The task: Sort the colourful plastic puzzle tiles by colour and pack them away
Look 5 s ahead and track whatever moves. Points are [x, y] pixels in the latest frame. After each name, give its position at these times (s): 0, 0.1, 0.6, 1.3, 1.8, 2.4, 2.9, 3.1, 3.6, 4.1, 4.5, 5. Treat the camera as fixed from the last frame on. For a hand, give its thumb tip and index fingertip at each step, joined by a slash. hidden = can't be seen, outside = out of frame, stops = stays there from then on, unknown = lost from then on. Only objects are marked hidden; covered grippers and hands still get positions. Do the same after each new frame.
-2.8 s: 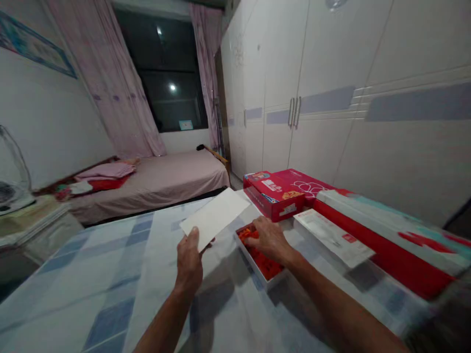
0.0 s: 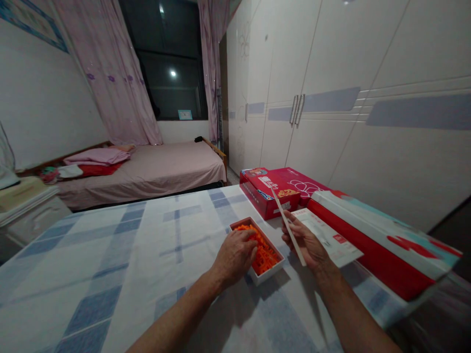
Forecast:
white printed card: [288, 227] [288, 227] [286, 226] [253, 243] [302, 229] [321, 277] [319, 284] [318, 283] [329, 278] [323, 271] [298, 279] [254, 242]
orange puzzle tile: hidden hidden hidden hidden hidden [261, 225] [244, 229] [249, 234] hidden hidden hidden hidden
left hand: [256, 246]/[262, 249] [254, 243]/[258, 246] [260, 241]/[264, 249] [235, 245]/[237, 232] [249, 243]/[258, 235] [253, 225]/[255, 226] [242, 223]/[243, 218] [244, 228]/[247, 223] [258, 239]/[260, 243] [263, 247]/[269, 249] [276, 270]/[276, 276] [242, 246]/[242, 248]
right hand: [288, 225]/[285, 213] [288, 225]/[285, 213] [287, 226]/[283, 215] [259, 232]/[253, 223] [306, 212]/[303, 198] [305, 245]/[301, 238] [301, 247]/[294, 245] [300, 245]/[295, 244] [305, 247]/[297, 239] [303, 224]/[287, 226] [285, 226]/[262, 238] [267, 234]/[263, 223]

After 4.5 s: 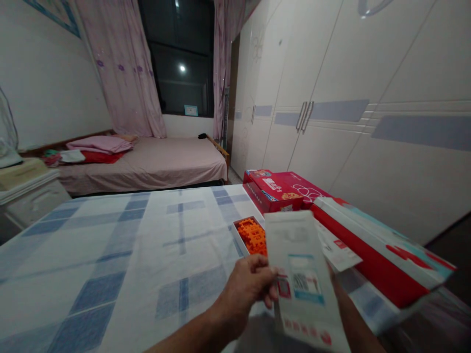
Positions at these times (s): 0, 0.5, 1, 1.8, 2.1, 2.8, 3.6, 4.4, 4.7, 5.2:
white printed card: [303, 277] [259, 240] [257, 241] [306, 218] [326, 225] [295, 243] [298, 244] [298, 244] [298, 244] [292, 241]
small white box: [252, 240] [252, 240] [256, 263] [296, 227] [319, 244] [292, 260] stops
left hand: [281, 267]/[280, 273] [247, 243]/[246, 245] [244, 257]/[247, 240] [238, 255]/[238, 242] [238, 255]/[238, 242] [239, 255]/[239, 243] [240, 254]/[240, 245] [214, 261]/[223, 260] stops
right hand: [291, 227]/[267, 236] [270, 234]/[266, 223] [250, 257]/[260, 229] [303, 239]/[310, 211] [327, 244]/[330, 218] [292, 259]/[298, 233] [290, 260]/[293, 240] [254, 288]/[249, 292] [273, 278]/[266, 267] [298, 268]/[301, 251]

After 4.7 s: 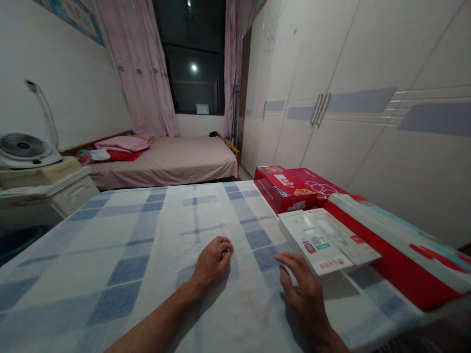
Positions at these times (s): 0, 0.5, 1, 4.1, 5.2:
white printed card: [311, 239] [305, 236] [288, 266] hidden [204, 197]
small white box: [303, 254] [303, 254] [303, 254] [121, 215] [184, 199]
left hand: [228, 252]/[236, 253] [230, 251]/[235, 252] [230, 251]/[235, 252] [91, 203]/[123, 203] [184, 234]/[195, 240]
right hand: [285, 269]/[278, 259] [311, 263]/[314, 247] [325, 265]/[317, 266] unknown

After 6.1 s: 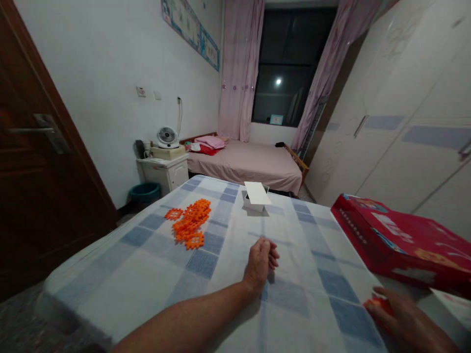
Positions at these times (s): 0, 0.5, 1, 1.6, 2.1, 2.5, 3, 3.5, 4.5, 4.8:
white printed card: [456, 310] [456, 310] [456, 310] [456, 310] outside outside outside outside [298, 235] [298, 235]
orange puzzle tile: [380, 305] [246, 227] [209, 233] stops
left hand: [272, 240]/[277, 248] [293, 280]/[295, 282] unknown
right hand: [371, 300]/[371, 295] [242, 220]/[242, 217] [297, 253]/[296, 234] outside outside outside outside outside unknown

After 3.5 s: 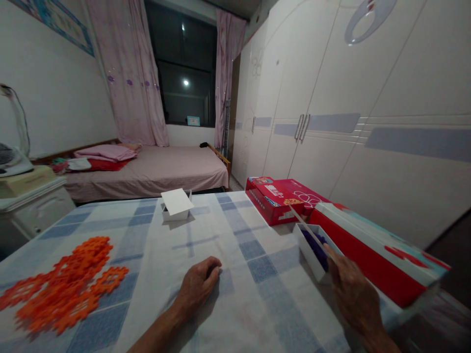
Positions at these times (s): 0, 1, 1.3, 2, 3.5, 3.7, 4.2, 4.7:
white printed card: [312, 233] [216, 226] [216, 226] [216, 226] [216, 226] [216, 226] [216, 226] [221, 222]
small white box: [320, 251] hidden hidden [185, 266] [59, 253] [108, 238] [188, 252] [194, 261]
bunch of purple puzzle tiles: [319, 246] hidden hidden [208, 252] [86, 306] stops
left hand: [218, 267]/[222, 271] [217, 270]/[224, 269] [217, 270]/[224, 267] [119, 235]/[131, 228] [50, 267]/[67, 270] [46, 268]/[64, 268] [178, 277]/[190, 252] [180, 280]/[189, 275]

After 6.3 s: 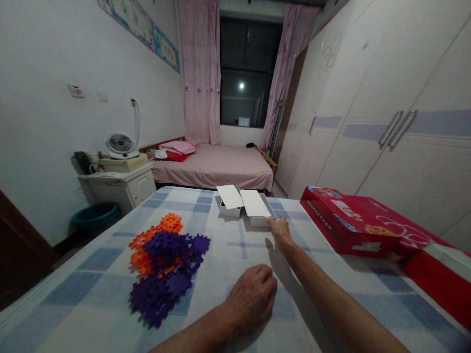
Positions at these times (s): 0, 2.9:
large red and pale blue box lid: [445, 275] [352, 210]
left hand: [274, 294]/[278, 292] [268, 292]/[277, 281]
right hand: [268, 220]/[276, 212] [398, 251]/[405, 255]

